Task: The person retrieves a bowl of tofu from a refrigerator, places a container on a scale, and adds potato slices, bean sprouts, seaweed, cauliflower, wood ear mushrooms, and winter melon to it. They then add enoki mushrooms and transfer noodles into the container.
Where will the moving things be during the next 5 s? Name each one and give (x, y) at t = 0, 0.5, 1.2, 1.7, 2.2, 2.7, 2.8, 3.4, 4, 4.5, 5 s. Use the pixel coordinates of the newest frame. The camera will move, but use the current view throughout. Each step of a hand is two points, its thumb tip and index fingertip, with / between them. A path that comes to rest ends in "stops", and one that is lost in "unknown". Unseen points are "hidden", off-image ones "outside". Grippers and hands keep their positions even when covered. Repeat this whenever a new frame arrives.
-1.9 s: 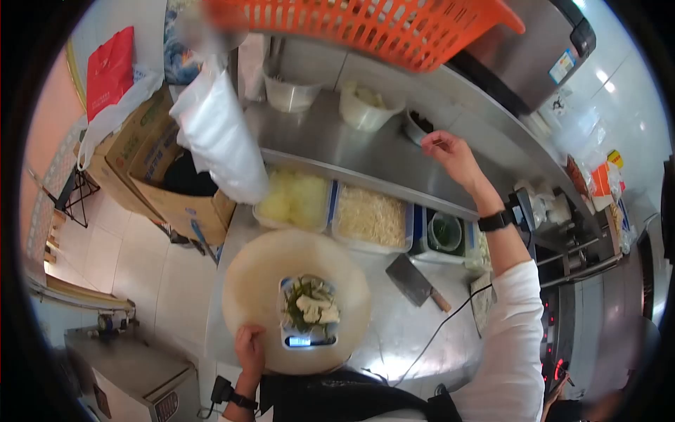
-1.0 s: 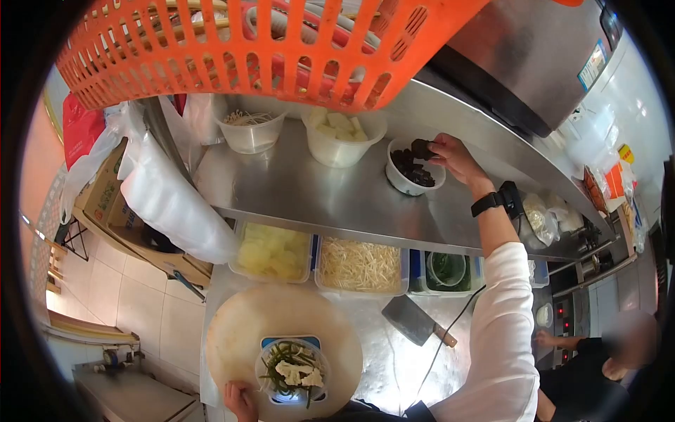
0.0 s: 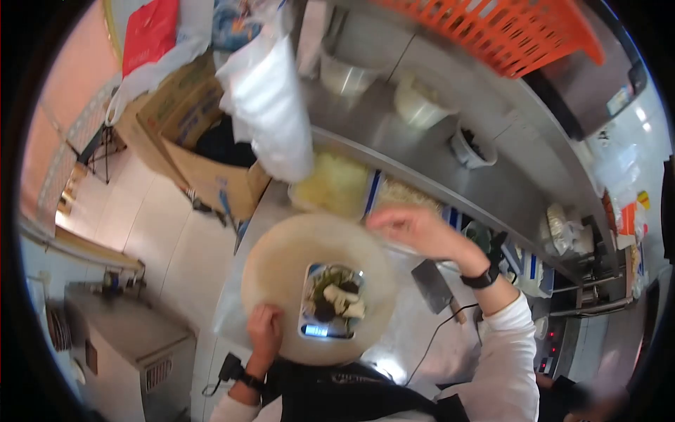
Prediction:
white winter melon slice: hidden hidden hidden (431, 103) (441, 89) (333, 279) (339, 275) stops
white winter melon slice: hidden hidden hidden hidden hidden hidden hidden hidden (430, 95) (355, 285) (355, 285)
left hand: (274, 315)/(277, 315) (270, 316)/(276, 313) (273, 315)/(279, 312) (275, 317)/(277, 314) (275, 317)/(277, 315) (266, 321)/(271, 318) (254, 331)/(260, 329) (269, 359)/(275, 356) (267, 339)/(274, 339) (277, 348)/(284, 347) (251, 342)/(257, 339)
right hand: (386, 229)/(377, 217) (425, 102)/(428, 88) (431, 102)/(426, 96) (432, 94)/(431, 89) (451, 89)/(449, 76) (347, 291)/(334, 275) (358, 277)/(345, 265) (429, 97)/(423, 95) (429, 92)/(425, 86) (341, 242)/(337, 233) (356, 95)/(356, 87)

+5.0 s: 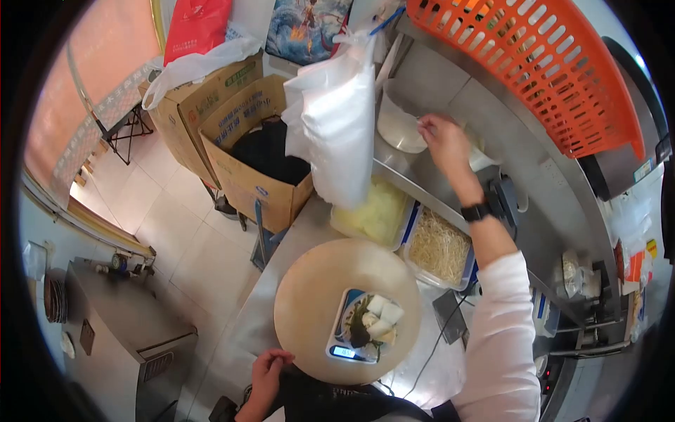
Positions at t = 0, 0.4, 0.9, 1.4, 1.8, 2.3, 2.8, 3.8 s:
clear plastic enoki bowl: (407, 119) (339, 308) (323, 354) (316, 374) (311, 390) (315, 389) (312, 383) (305, 355)
bunch of enoki mushrooms: hidden (336, 298) (304, 337) (289, 353) (276, 369) (285, 378) (299, 388) (364, 322)
left hand: (280, 359)/(287, 356) (298, 372)/(273, 312) (311, 407)/(268, 352) (302, 417)/(270, 369) outside/(276, 389) (302, 421)/(279, 386) (298, 413)/(281, 382) (285, 404)/(276, 366)
right hand: (423, 134)/(424, 127) (377, 363)/(365, 361) (329, 398)/(328, 387) (323, 384)/(319, 375) (317, 392)/(313, 384) (319, 399)/(313, 386) (332, 418)/(325, 402) (391, 374)/(386, 362)

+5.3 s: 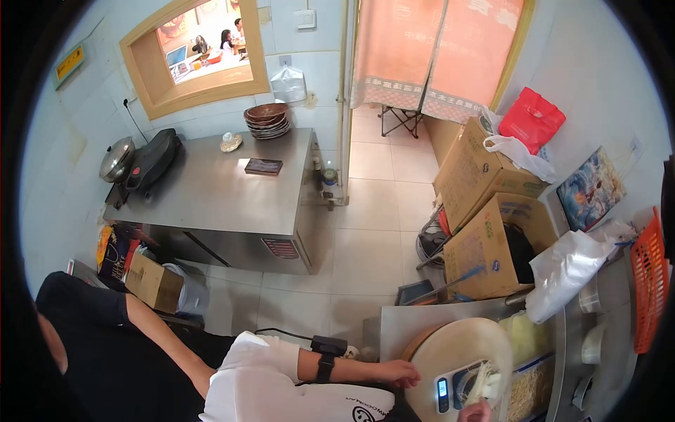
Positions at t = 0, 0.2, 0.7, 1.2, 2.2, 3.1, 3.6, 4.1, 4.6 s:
left hand: (414, 374)/(418, 377) (403, 377)/(408, 381) (385, 406)/(391, 410) (331, 391)/(341, 393) (209, 305)/(219, 307) (209, 318)/(217, 318) stops
right hand: (468, 409)/(479, 400) (433, 409)/(444, 397) outside/(406, 419) (333, 398)/(334, 394) (243, 328)/(244, 325) (218, 323)/(216, 320) (215, 324)/(212, 319) (208, 325)/(204, 316) (208, 325)/(206, 319)

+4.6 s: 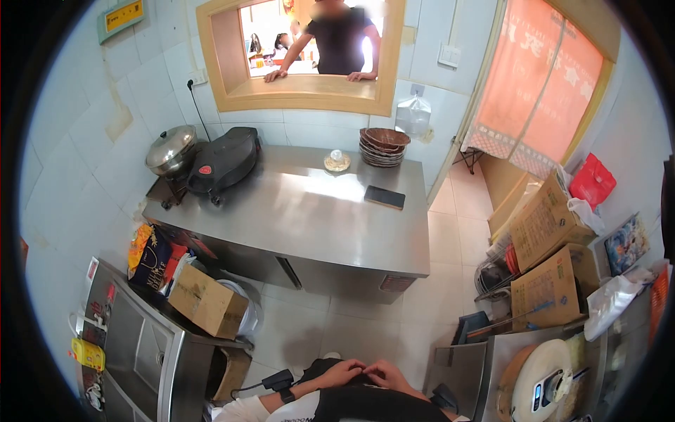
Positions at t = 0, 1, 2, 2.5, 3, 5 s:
left hand: (360, 370)/(364, 367) (365, 368)/(368, 366) (363, 369)/(366, 367) (361, 369)/(365, 366) (374, 364)/(381, 360) unknown

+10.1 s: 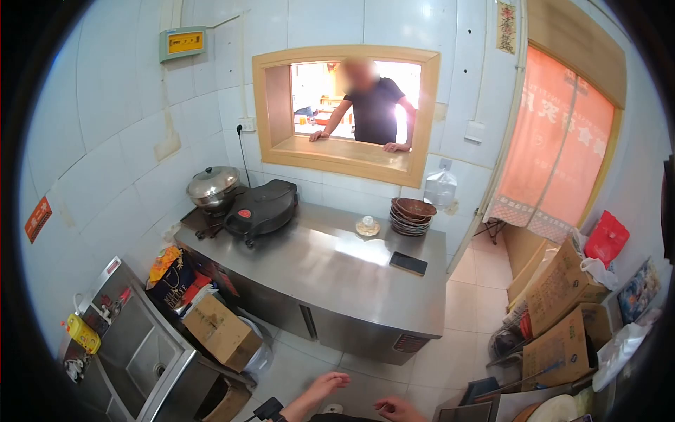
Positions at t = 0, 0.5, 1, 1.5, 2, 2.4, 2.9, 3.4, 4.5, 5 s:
steel refrigerator door: (353, 335) (353, 335) (353, 335) (353, 335) (353, 335) (353, 335) (349, 329) (346, 342) (389, 400) (381, 394)
left hand: (341, 379)/(348, 377) (357, 397)/(364, 396) (358, 399)/(365, 398) (370, 399)/(371, 399) (379, 391)/(379, 389) (325, 353)/(331, 348) (315, 316)/(308, 309) (305, 344)/(302, 338) outside/(336, 415) (333, 415)/(337, 408)
right hand: (380, 412)/(378, 405) (363, 421)/(359, 415) (367, 418)/(362, 415) (363, 417)/(360, 415) (376, 419)/(372, 416) (450, 374)/(447, 373) (389, 352)/(386, 350) (351, 327)/(347, 326) (348, 338)/(347, 338) (378, 314)/(374, 316)

